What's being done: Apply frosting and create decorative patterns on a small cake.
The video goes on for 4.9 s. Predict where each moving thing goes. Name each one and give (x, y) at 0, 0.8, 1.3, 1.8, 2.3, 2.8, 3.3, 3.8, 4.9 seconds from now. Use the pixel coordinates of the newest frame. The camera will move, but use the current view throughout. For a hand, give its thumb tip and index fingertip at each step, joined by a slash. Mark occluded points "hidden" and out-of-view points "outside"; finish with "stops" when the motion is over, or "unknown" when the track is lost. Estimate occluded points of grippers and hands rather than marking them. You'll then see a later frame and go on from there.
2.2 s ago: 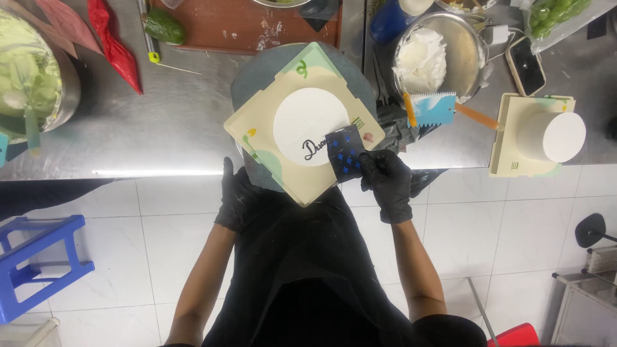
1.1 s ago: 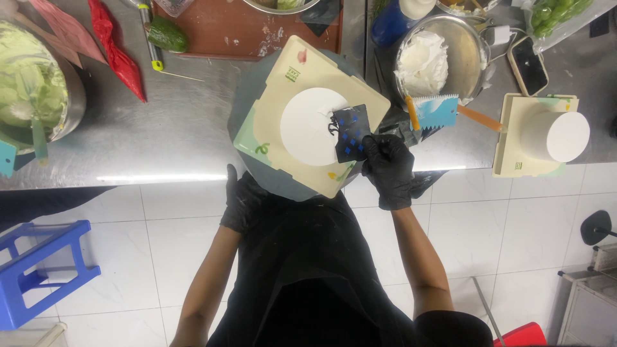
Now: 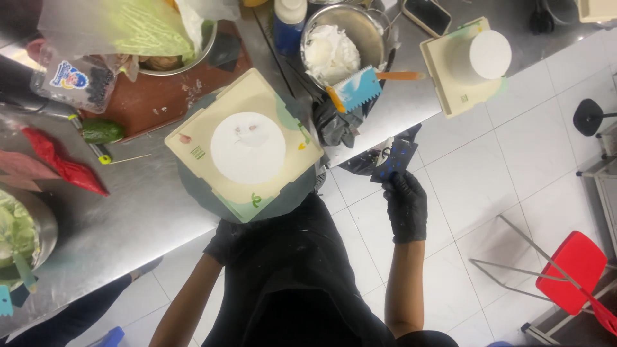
black scraper card with blue dots: (393, 160) (476, 27) outside outside (427, 133) (403, 150) (401, 129) (386, 125) (386, 125)
grey wiping cloth: (336, 125) (336, 125) (336, 125) (336, 125) (368, 139) (376, 157) (342, 146) (334, 139) (334, 139)
long orange-handled mixing spatula: (393, 76) (393, 76) (393, 76) (393, 76) (393, 76) (393, 76) (393, 76) (406, 85) (374, 78)
left hand: (260, 218)/(260, 204) (338, 185)/(337, 180) (329, 192)/(331, 188) (351, 170)/(335, 157) (370, 145)/(361, 136) (380, 162)/(375, 158) (353, 146)/(346, 137) (379, 149)/(351, 139) (365, 122)/(356, 115)
right hand: (399, 173)/(393, 171) (473, 50)/(469, 51) outside (473, 11)/(467, 9) (429, 143)/(426, 146) (396, 164)/(389, 161) (399, 141)/(393, 139) (423, 89)/(428, 65) (397, 85)/(385, 90)

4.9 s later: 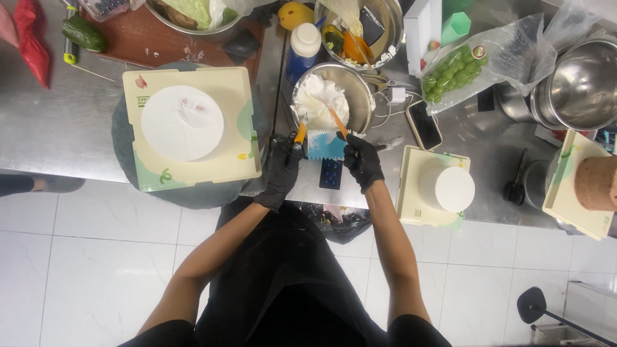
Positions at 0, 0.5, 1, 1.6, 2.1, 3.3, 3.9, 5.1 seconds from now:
white frosted cake on square board: (187, 125) (187, 125) (187, 125) (187, 125) (187, 125) (185, 133) (201, 134) (205, 127)
grey cake turntable: (189, 136) (189, 136) (189, 136) (189, 136) (189, 136) (187, 137) (207, 134) (212, 132)
long orange-handled mixing spatula: (337, 121) (310, 126) (223, 143) (357, 117) stops
metal palette knife with orange handle: (301, 132) (301, 132) (301, 132) (301, 132) (305, 105) (243, 151) (243, 164) (234, 155)
left hand: (298, 148)/(296, 138) (296, 169)/(283, 151) (270, 200)/(268, 186) (239, 194)/(243, 187) (289, 169)/(290, 157) (205, 213)/(211, 206) (137, 181)/(153, 164) (95, 144)/(151, 145)
right hand: (350, 137)/(340, 137) (335, 174)/(341, 151) (275, 172)/(261, 152) (362, 137)/(375, 117) (303, 109)/(316, 113) (279, 162)/(267, 143) (261, 188)/(264, 174) (254, 173)/(260, 165)

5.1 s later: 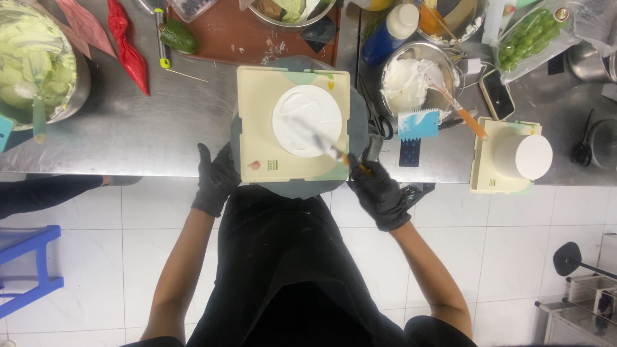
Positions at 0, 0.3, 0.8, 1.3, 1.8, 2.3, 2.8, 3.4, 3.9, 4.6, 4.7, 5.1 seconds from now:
white frosted cake on square board: (302, 122) (302, 119) (305, 118) (307, 121) (307, 125) (304, 127) (303, 123) (304, 117) (309, 118) (286, 114) stops
grey cake turntable: (301, 126) (300, 125) (298, 125) (300, 122) (299, 123) (299, 125) (301, 126) (296, 124) (300, 125) (284, 122) stops
metal palette knife with orange handle: (334, 150) (347, 139) (326, 136) (327, 128) (320, 144) (319, 138) (321, 146) (345, 149) (342, 162) (444, 111) (445, 113) (443, 116)
left hand: (199, 144)/(243, 141) (217, 156)/(256, 156) (208, 148)/(250, 149) (204, 146)/(245, 144) (203, 143)/(245, 139) (198, 141)/(240, 137) (199, 139)/(241, 137) (196, 143)/(236, 136) (196, 138)/(239, 136) (197, 141)/(237, 138) (197, 144)/(238, 141) (204, 148)/(247, 145)
right hand: (363, 168)/(362, 160) (360, 169)/(367, 147) (353, 163)/(351, 149) (356, 153)/(348, 133) (350, 175)/(341, 160) (347, 161)/(347, 153) (347, 164)/(341, 145) (369, 169)/(359, 158) (388, 173)/(385, 165) (452, 124)/(454, 112) (452, 124)/(460, 114) (410, 134)/(407, 141)

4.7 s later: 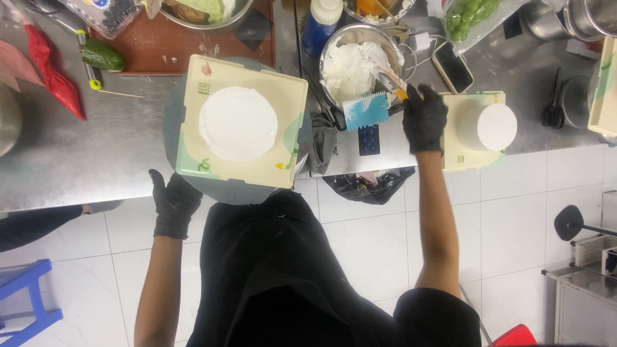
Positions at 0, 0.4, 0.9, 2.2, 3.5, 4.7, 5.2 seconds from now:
blue toothed icing comb: (366, 111) (368, 108) (371, 136) (363, 118) (273, 155) (271, 154) (278, 152)
left hand: (147, 170)/(195, 158) (155, 172)/(204, 161) (176, 172)/(211, 165) (167, 171)/(211, 163) (172, 172)/(205, 157) (146, 167)/(189, 144) (224, 184)/(215, 162)
right hand: (405, 99)/(410, 88) (368, 118)/(368, 125) (371, 145)/(369, 147) (366, 124)/(366, 138) (281, 172)/(284, 166) (278, 171)/(282, 166) (284, 168)/(288, 164)

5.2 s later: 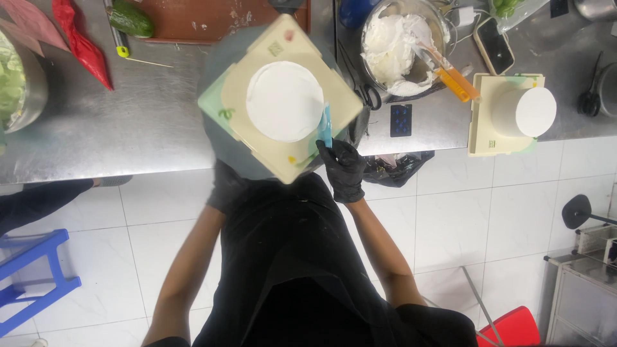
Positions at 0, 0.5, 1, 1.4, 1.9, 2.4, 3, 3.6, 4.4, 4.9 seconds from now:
white frosted cake on square board: (283, 100) (269, 101) (282, 103) (275, 99) (278, 106) (282, 96) (283, 100) (286, 100) (288, 107) (286, 112)
blue toothed icing comb: (326, 126) (315, 129) (325, 129) (320, 124) (399, 114) (295, 115) (302, 85) (273, 111) (272, 121) (285, 102)
left hand: (257, 157)/(247, 134) (246, 153)/(245, 138) (230, 151)/(243, 135) (263, 161)/(260, 146) (283, 173)/(287, 166) (212, 153)/(249, 144) (187, 147)/(232, 140) (197, 141)/(225, 142) (192, 142)/(236, 137) (183, 140)/(230, 133)
right hand: (320, 145)/(324, 141) (311, 153)/(311, 147) (319, 148)/(323, 145) (316, 144)/(320, 141) (406, 132)/(416, 118) (311, 111)/(308, 98) (316, 85)/(327, 76) (290, 109)/(302, 98) (290, 116)/(302, 105) (299, 100)/(313, 91)

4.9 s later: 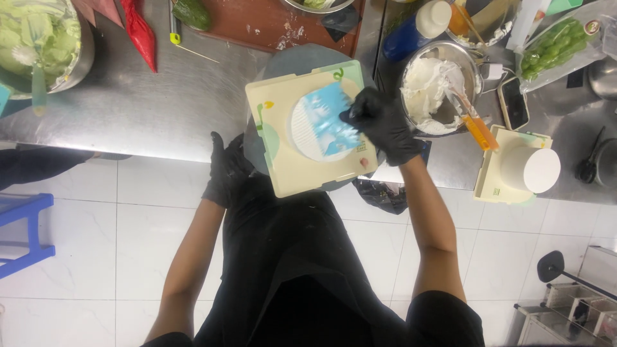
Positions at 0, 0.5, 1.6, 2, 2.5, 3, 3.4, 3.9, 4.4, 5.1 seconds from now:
white frosted cake on square board: (320, 125) (318, 122) (320, 116) (323, 118) (316, 124) (313, 117) (316, 125) (309, 116) (311, 121) (292, 108)
grey cake turntable: (312, 119) (312, 121) (314, 121) (309, 122) (312, 118) (304, 122) (305, 118) (300, 123) (302, 114) (298, 111)
blue toothed icing comb: (330, 120) (343, 118) (372, 114) (334, 159) (335, 160) (337, 154) (337, 159) (334, 151) (359, 153) (419, 126)
left hand: (216, 131)/(260, 132) (219, 137)/(257, 141) (206, 125)/(251, 127) (217, 126)/(265, 140) (199, 121)/(243, 112) (256, 134)/(258, 119) (204, 119)/(247, 117) (196, 122)/(233, 105) (227, 131)/(268, 141) (194, 112)/(238, 104)
right hand: (343, 120)/(359, 116) (351, 120)/(367, 116) (381, 116)/(397, 116) (347, 163)/(359, 164) (346, 162)/(362, 168) (350, 156)/(367, 162) (350, 162)/(365, 168) (347, 152)/(364, 159) (369, 160)/(383, 164) (432, 152)/(430, 162)

